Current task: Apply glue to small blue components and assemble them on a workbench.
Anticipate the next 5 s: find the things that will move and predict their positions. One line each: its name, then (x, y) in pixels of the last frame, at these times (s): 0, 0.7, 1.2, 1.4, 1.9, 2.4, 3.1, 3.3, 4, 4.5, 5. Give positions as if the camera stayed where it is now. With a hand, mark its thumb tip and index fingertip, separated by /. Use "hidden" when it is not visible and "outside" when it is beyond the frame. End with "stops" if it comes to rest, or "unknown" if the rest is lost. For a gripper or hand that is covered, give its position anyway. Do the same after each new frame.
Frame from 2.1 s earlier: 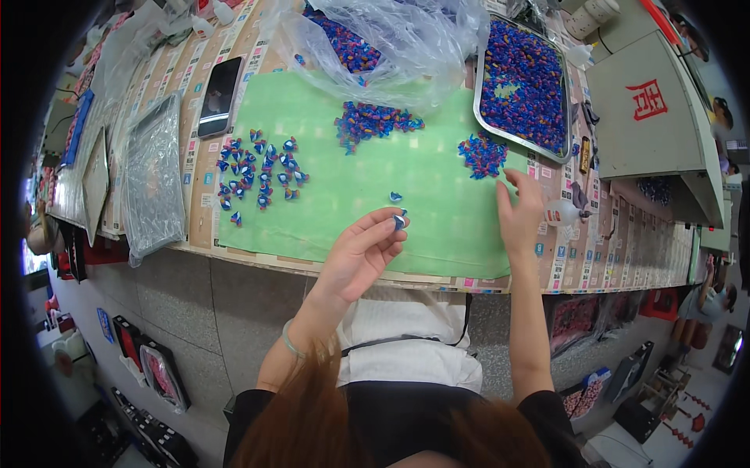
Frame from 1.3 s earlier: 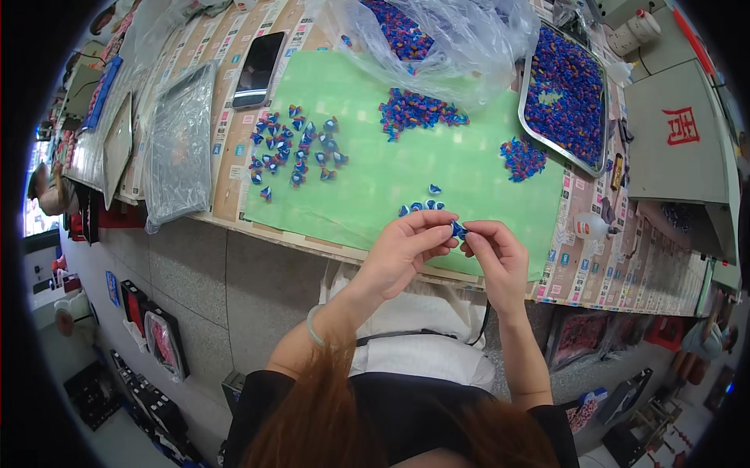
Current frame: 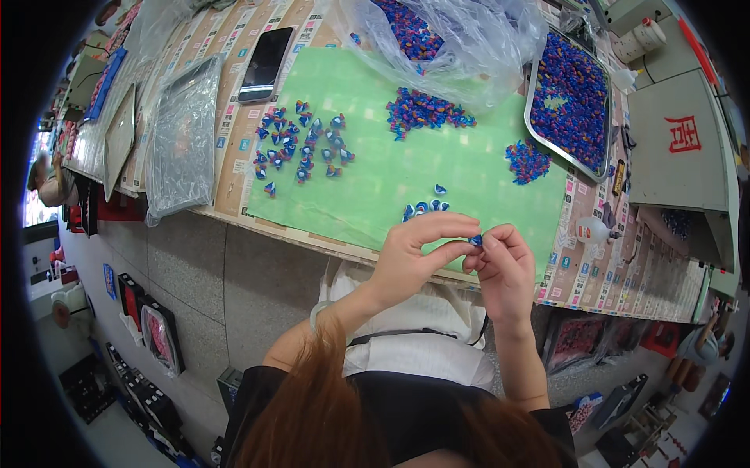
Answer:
translucent white glue bottle: (593, 230) (593, 230) (596, 232) (580, 241) (523, 258) (523, 258) (590, 230) stops
blue and white cone-shaped component: (476, 241) (476, 243) (454, 221) (450, 220) (448, 222) (430, 212) (408, 199) (396, 195) (407, 199) (446, 219) (452, 225)
small blue and red piece: (479, 243) (481, 247) (463, 221) (458, 221) (454, 226) hidden hidden hidden hidden hidden hidden
small blue and red piece: hidden hidden hidden hidden hidden hidden hidden hidden (437, 181) (451, 225) (456, 228)
left hand: (462, 246)/(472, 225) (464, 244)/(472, 236) (438, 216)/(449, 208) stops
right hand: (490, 241)/(487, 236) (479, 255)/(488, 244) (587, 234)/(601, 228) (583, 246)/(582, 227) (520, 271)/(543, 254) (517, 268)/(540, 256) (592, 234)/(610, 235) (582, 226)/(595, 223) (440, 181)/(438, 174) (459, 224)/(459, 222) (462, 232)/(463, 232)

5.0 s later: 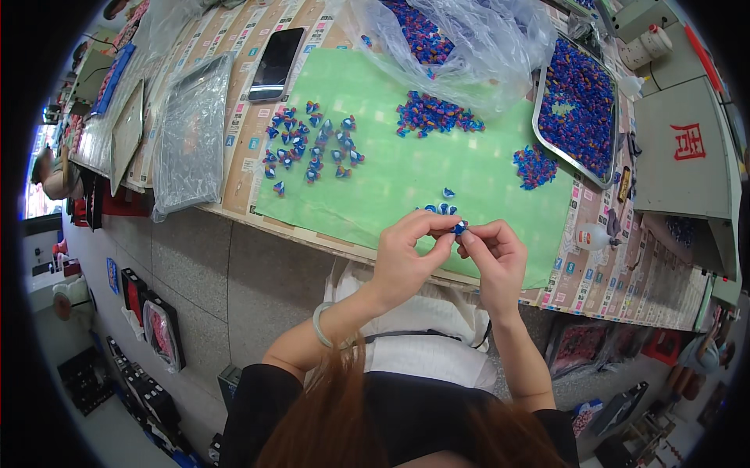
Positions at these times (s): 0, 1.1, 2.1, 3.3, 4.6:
translucent white glue bottle: (593, 238) (593, 238) (587, 246) (527, 268) (593, 236)
blue and white cone-shaped component: (459, 228) (461, 241) (351, 174) stops
blue and white cone-shaped component: (449, 192) (449, 192) (450, 189) hidden (460, 225)
left hand: (449, 237)/(455, 221) (447, 231)/(458, 232) (448, 197)/(454, 189) unknown
right hand: (469, 235)/(470, 235) (485, 248)/(483, 237) (584, 249)/(588, 232) (516, 280)/(546, 264) (507, 223)/(507, 219)

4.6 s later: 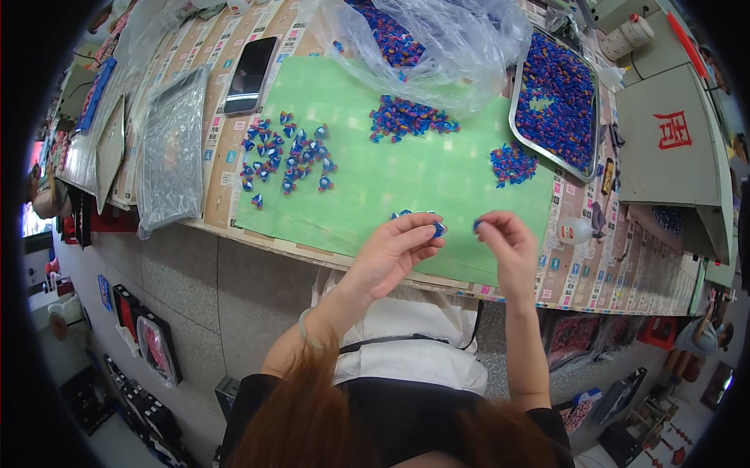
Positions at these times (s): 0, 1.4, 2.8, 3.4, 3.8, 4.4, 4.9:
blue and white cone-shaped component: (437, 229) (453, 235) (450, 242) (451, 240) (447, 244) (449, 244) (456, 249)
small blue and red piece: (477, 226) (457, 239) (455, 244) (456, 242) (452, 246) (453, 245) (461, 252)
left hand: (424, 228)/(435, 219) (441, 241)/(448, 223) (435, 241)/(444, 235) (447, 251)/(448, 235) (444, 256)/(446, 238) (445, 256)/(448, 239) (450, 259)/(459, 234)
right hand: (485, 224)/(486, 219) (466, 242)/(466, 238) (465, 248)/(466, 243) (466, 244)/(466, 241) (463, 246)/(461, 247) (466, 247)/(462, 248) (469, 260)/(469, 249)

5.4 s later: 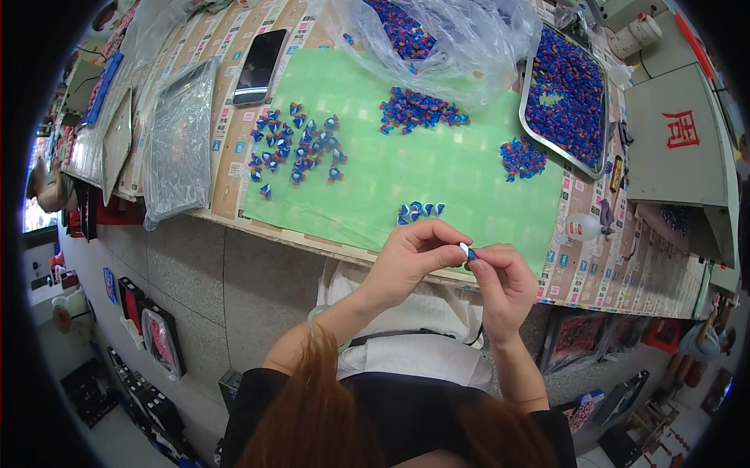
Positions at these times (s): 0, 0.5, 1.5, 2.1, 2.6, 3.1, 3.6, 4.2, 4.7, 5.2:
translucent white glue bottle: (584, 227) (584, 227) (510, 256) (508, 257) (588, 226) stops
blue and white cone-shaped component: (468, 252) (439, 227) (443, 224) (444, 226) (411, 199) (391, 203) (410, 199) (443, 219) (451, 229) (456, 231)
small blue and red piece: (472, 256) (464, 246) (450, 229) (451, 230) hidden hidden hidden hidden hidden hidden
small blue and red piece: hidden hidden hidden hidden hidden hidden (436, 191) (448, 222) (454, 232) (459, 234)
left hand: (457, 255)/(463, 243) (432, 220)/(437, 219) (431, 218)/(442, 213) (433, 220)/(444, 215) (395, 197)/(406, 188) (377, 200)/(388, 191) (397, 201)/(407, 190) (432, 220)/(440, 211) (438, 235)/(447, 224) (440, 241)/(451, 226)
right hand: (473, 263)/(476, 254) (584, 241)/(610, 247) (498, 267)/(530, 253) (502, 267)/(527, 254) (584, 227)/(599, 227) (398, 133)/(396, 125) (442, 189)/(441, 185) (456, 224)/(455, 224) (461, 234)/(464, 235) (462, 240)/(467, 237)

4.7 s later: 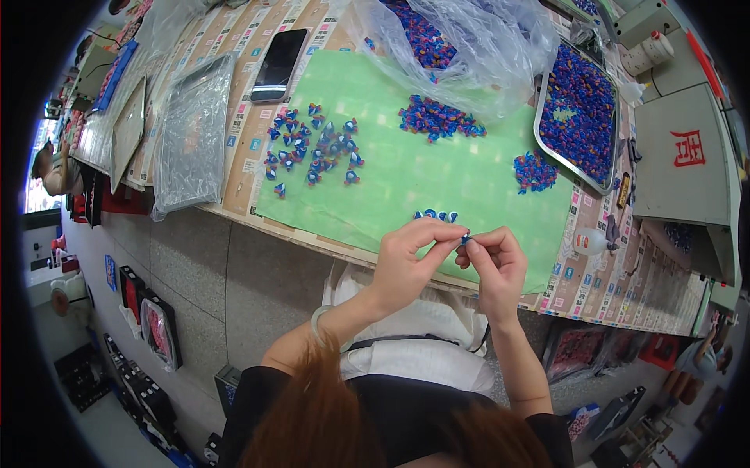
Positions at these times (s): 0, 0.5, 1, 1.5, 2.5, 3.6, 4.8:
translucent white glue bottle: (591, 242) (591, 242) (591, 242) (591, 242) (568, 251) (522, 274) (593, 243)
blue and white cone-shaped component: (464, 239) (470, 241) (472, 241) (467, 248) (361, 171) stops
left hand: (451, 243)/(461, 233) (454, 249)/(465, 236) (456, 247)/(468, 231) (451, 236)/(463, 235) (438, 217)/(443, 207) (451, 233)/(460, 225) (438, 226)/(447, 219)
right hand: (474, 244)/(476, 244) (474, 249)/(480, 247) (488, 246)/(484, 240) (484, 252)/(480, 245) (567, 263)/(574, 245) (512, 285)/(537, 273) (524, 197)/(527, 188)

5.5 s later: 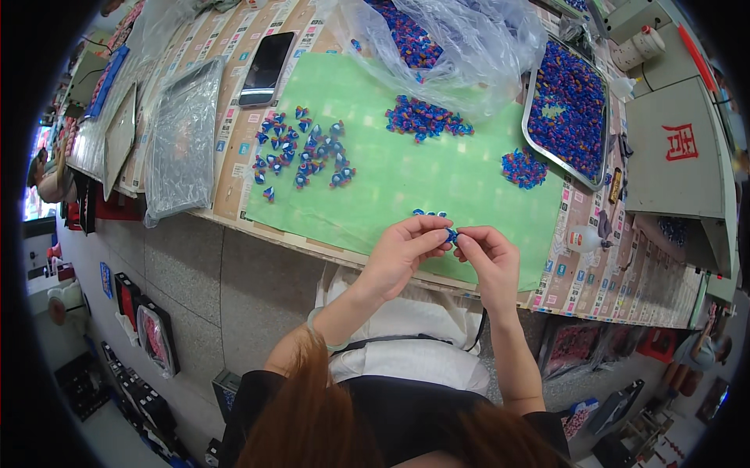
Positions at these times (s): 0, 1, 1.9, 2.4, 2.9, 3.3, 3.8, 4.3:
blue and white cone-shaped component: (450, 235) (452, 243) (461, 249) (461, 252) (463, 247) (469, 256) (471, 260) (448, 234)
small blue and red piece: (456, 239) (456, 245) (467, 254) (467, 257) (469, 249) (473, 260) (478, 263) (456, 235)
left hand: (439, 233)/(448, 222) (449, 251)/(459, 230) (448, 249)/(458, 240) (451, 252)/(460, 246) (453, 249)/(461, 242) (454, 260)/(462, 234) (458, 262)/(470, 250) (434, 227)/(447, 222)
right hand: (465, 238)/(460, 234) (468, 243)/(461, 240) (468, 262)/(469, 251) (466, 264)/(468, 257) (469, 259)/(469, 249) (471, 267)/(479, 252) (474, 273)/(482, 259) (583, 238)/(598, 237)

